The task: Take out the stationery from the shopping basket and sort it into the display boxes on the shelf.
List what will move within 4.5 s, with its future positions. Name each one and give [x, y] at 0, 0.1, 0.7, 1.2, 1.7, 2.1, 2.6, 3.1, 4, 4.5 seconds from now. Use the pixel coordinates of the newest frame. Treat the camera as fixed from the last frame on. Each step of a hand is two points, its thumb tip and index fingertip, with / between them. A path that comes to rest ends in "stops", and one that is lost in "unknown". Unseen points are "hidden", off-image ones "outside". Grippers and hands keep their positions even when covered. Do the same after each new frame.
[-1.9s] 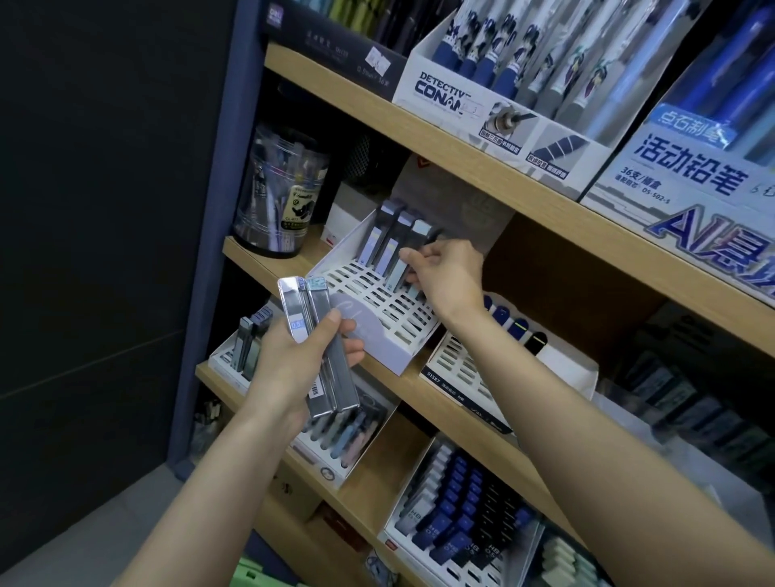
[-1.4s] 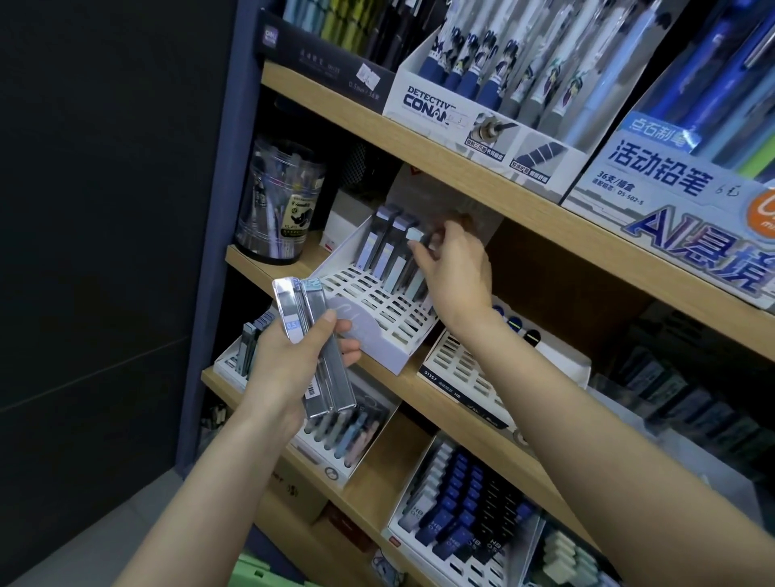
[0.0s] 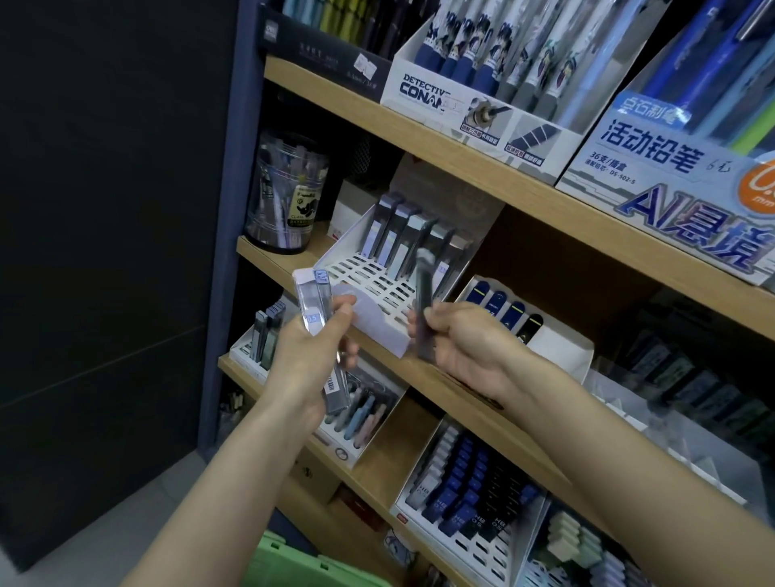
long grey lead case with pale blue cap: [424, 303] [439, 298] [432, 255] [432, 248] [420, 253] stops
long grey lead case with lavender cap: [317, 335] [321, 336] hidden hidden hidden hidden [359, 352] [407, 330] [397, 219] [378, 211]
long grey lead case with pink cap: [333, 339] [334, 340] [325, 351] [330, 355] [325, 352] [338, 353] [335, 338] [356, 359] [283, 329] [275, 338]
left hand: [347, 302]/[357, 298] [349, 301]/[356, 305] [344, 308]/[348, 315] [346, 314]/[351, 321] [344, 312]/[347, 316] [354, 310]/[361, 319] [356, 311]/[381, 310] [396, 313]/[402, 331] [285, 286]/[286, 300] [279, 297]/[283, 308]
right hand: [421, 310]/[402, 308] [432, 290]/[410, 301] [417, 252]/[434, 241] [420, 245]/[428, 251] [433, 229]/[442, 234] [432, 245]/[444, 232] [374, 325]/[369, 337] [407, 342]/[400, 340] [385, 212]/[395, 209] [374, 214]/[389, 223]

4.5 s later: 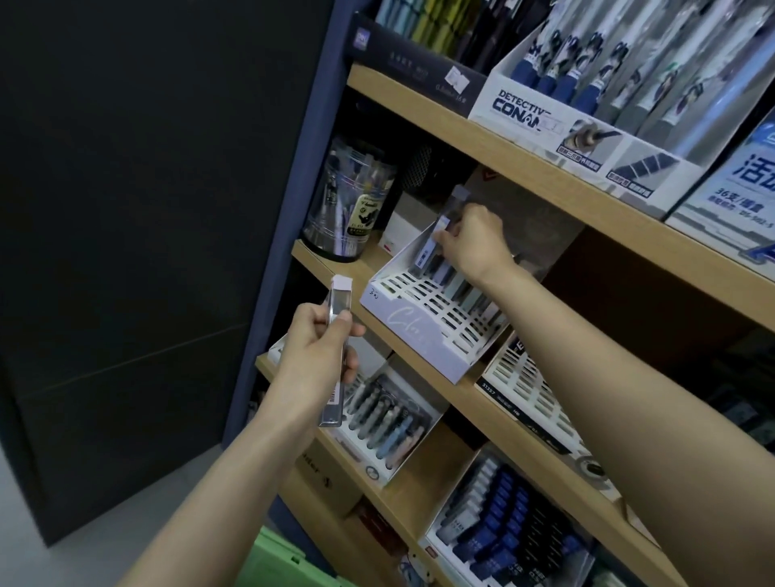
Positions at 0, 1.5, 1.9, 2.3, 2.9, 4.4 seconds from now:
long grey lead case with lavender cap: [443, 228] [455, 252] stops
long grey lead case with pink cap: [335, 351] [360, 350] [436, 305] [548, 285] [516, 288] [509, 294]
left hand: [343, 308]/[347, 321] [379, 313]/[389, 324] [406, 325]/[406, 344] [474, 318]/[479, 296] [459, 345]/[460, 334] [451, 344]/[463, 319]
right hand: [438, 229]/[455, 240] [391, 280]/[384, 294] [467, 278]/[454, 282] [570, 268]/[556, 279] [527, 265]/[523, 275] [519, 277]/[522, 254]

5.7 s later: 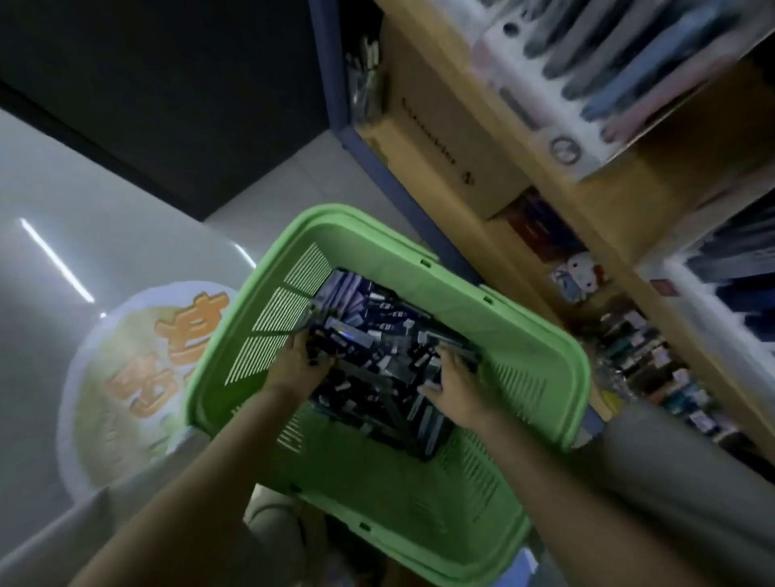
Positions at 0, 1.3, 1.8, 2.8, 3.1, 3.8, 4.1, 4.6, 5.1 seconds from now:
short navy lead case: hidden hidden hidden hidden hidden hidden [431, 333] [588, 340] hidden
short navy lead case: hidden hidden hidden hidden hidden hidden [414, 341] [480, 324] hidden
short lead case with purple label: hidden hidden hidden hidden [372, 325] [399, 319] [395, 298] [458, 232] hidden
long grey lead case with mint cap: hidden [398, 337] [323, 332] [313, 335] [316, 334] [362, 345] [357, 330] [364, 291] hidden
left hand: [334, 358]/[308, 326] [344, 359]/[349, 355] [355, 344]/[355, 349] [348, 350]/[343, 353] [352, 346]/[345, 346] [404, 336]/[406, 358] [404, 316]/[403, 330] [474, 283]/[475, 301] unknown
right hand: [416, 383]/[434, 342] [410, 361]/[419, 344] [358, 375]/[357, 352] [369, 346]/[382, 326] [348, 336]/[369, 326] [401, 324]/[388, 324] [428, 325]/[407, 329] [596, 355]/[533, 326] unknown

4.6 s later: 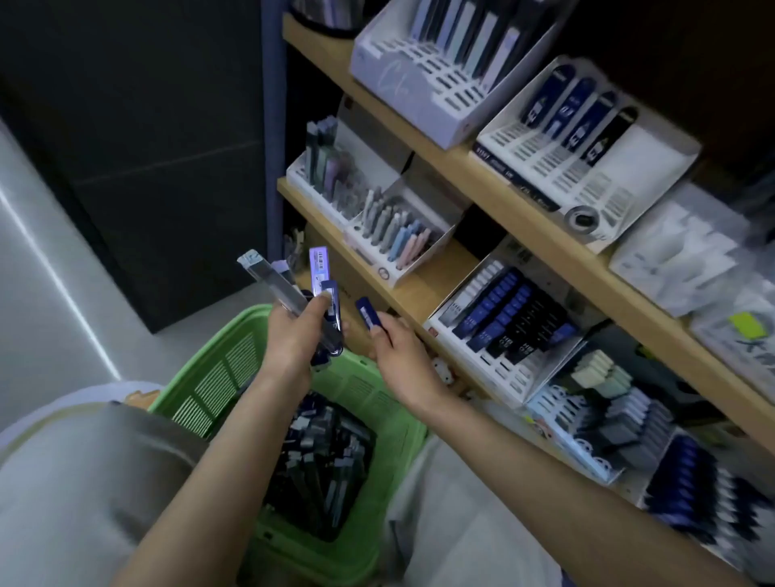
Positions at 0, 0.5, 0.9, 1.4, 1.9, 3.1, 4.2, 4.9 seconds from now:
short navy lead case: [372, 320] [550, 244] [618, 107] [577, 103] [567, 110] stops
short navy lead case: [331, 312] [409, 251] [438, 236] [422, 228] [420, 226] [447, 200] [593, 120] [588, 123]
short lead case with purple label: [320, 276] [412, 201] [445, 184] [425, 184] [421, 178] [399, 168] [421, 196] [427, 200]
long grey lead case with mint cap: [286, 297] [365, 220] [398, 199] [383, 202] [379, 196] [357, 192] [384, 209] [391, 212]
long grey lead case with lavender cap: [291, 286] hidden hidden hidden hidden [365, 180] hidden hidden
left hand: [326, 294]/[328, 304] [412, 227]/[409, 236] [446, 205]/[442, 212] [422, 207]/[418, 204] [422, 199]/[421, 198] [408, 186]/[409, 191] [427, 210]/[421, 205] [429, 217]/[425, 206]
right hand: [370, 319]/[355, 320] [545, 236]/[566, 221] [632, 93]/[628, 82] [591, 81]/[599, 52] [588, 86]/[593, 75] [455, 180]/[449, 177] [604, 104]/[601, 89] [605, 91]/[604, 91]

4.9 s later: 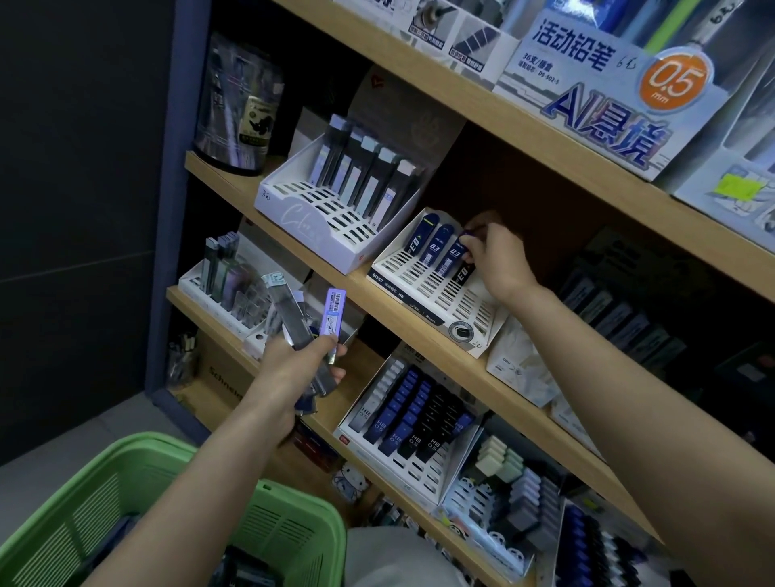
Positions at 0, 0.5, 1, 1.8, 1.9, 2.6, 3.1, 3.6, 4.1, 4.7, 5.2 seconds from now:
short lead case with purple label: [332, 318] [350, 313] [417, 359] [595, 479] [624, 483] [647, 379] [636, 382] [636, 378] [642, 380] stops
long grey lead case with mint cap: [298, 330] [311, 323] [358, 371] [568, 408] [599, 415] [530, 403] [504, 395] [517, 404] [517, 407] [524, 447] [473, 397]
long grey lead case with lavender cap: hidden [322, 323] [365, 362] hidden hidden hidden hidden hidden hidden hidden [440, 382]
lead case with square white cap: hidden hidden [340, 440] [526, 398] [553, 403] [499, 400] [477, 394] [489, 400] [488, 402] [457, 398] [424, 393]
left hand: [335, 334]/[330, 323] [350, 329]/[348, 319] [400, 380]/[401, 379] [587, 432]/[585, 436] [625, 438]/[611, 438] [561, 425]/[538, 411] [535, 414]/[522, 407] [547, 425]/[535, 417] [550, 426]/[538, 419] [559, 473]/[540, 459] [478, 372]/[471, 420]
right hand: [462, 233]/[461, 233] [456, 240]/[461, 223] [432, 329]/[434, 332] [572, 457]/[593, 396] [590, 455]/[600, 415] [655, 354]/[651, 352] [638, 363]/[636, 358] [644, 359]/[643, 352] [647, 356]/[645, 343] [514, 397]/[520, 397] [482, 337]/[467, 341]

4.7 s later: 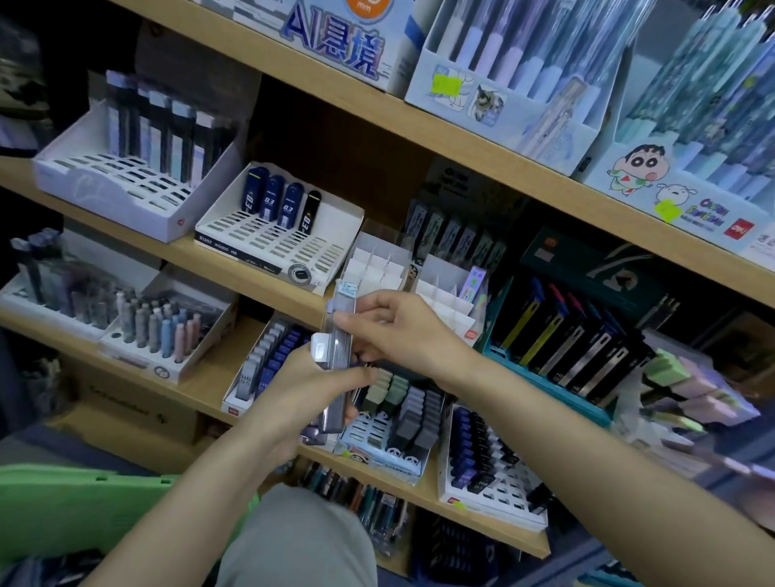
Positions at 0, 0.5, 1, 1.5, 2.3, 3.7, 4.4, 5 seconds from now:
long grey lead case with mint cap: [338, 355] [265, 319] [149, 216] [162, 119] [156, 136] stops
long grey lead case with lavender cap: hidden [231, 313] [38, 244] [18, 243] [9, 254] [126, 253] [66, 223] [109, 102]
lead case with square white cap: [265, 327] [216, 327] [44, 268] [24, 262] [16, 273] [40, 284] outside outside
left hand: [380, 370]/[367, 365] [258, 294]/[278, 343] [90, 234]/[89, 281] [68, 231]/[62, 271] [56, 243]/[56, 271] [88, 254]/[132, 272] [49, 246]/[46, 227] [3, 231]/[13, 256]
right hand: [329, 315]/[341, 316] [284, 267]/[270, 274] [149, 195]/[160, 209] [157, 89]/[178, 112] [144, 131]/[178, 149] [134, 208]/[133, 232] [74, 169]/[84, 173] [95, 45]/[114, 46]

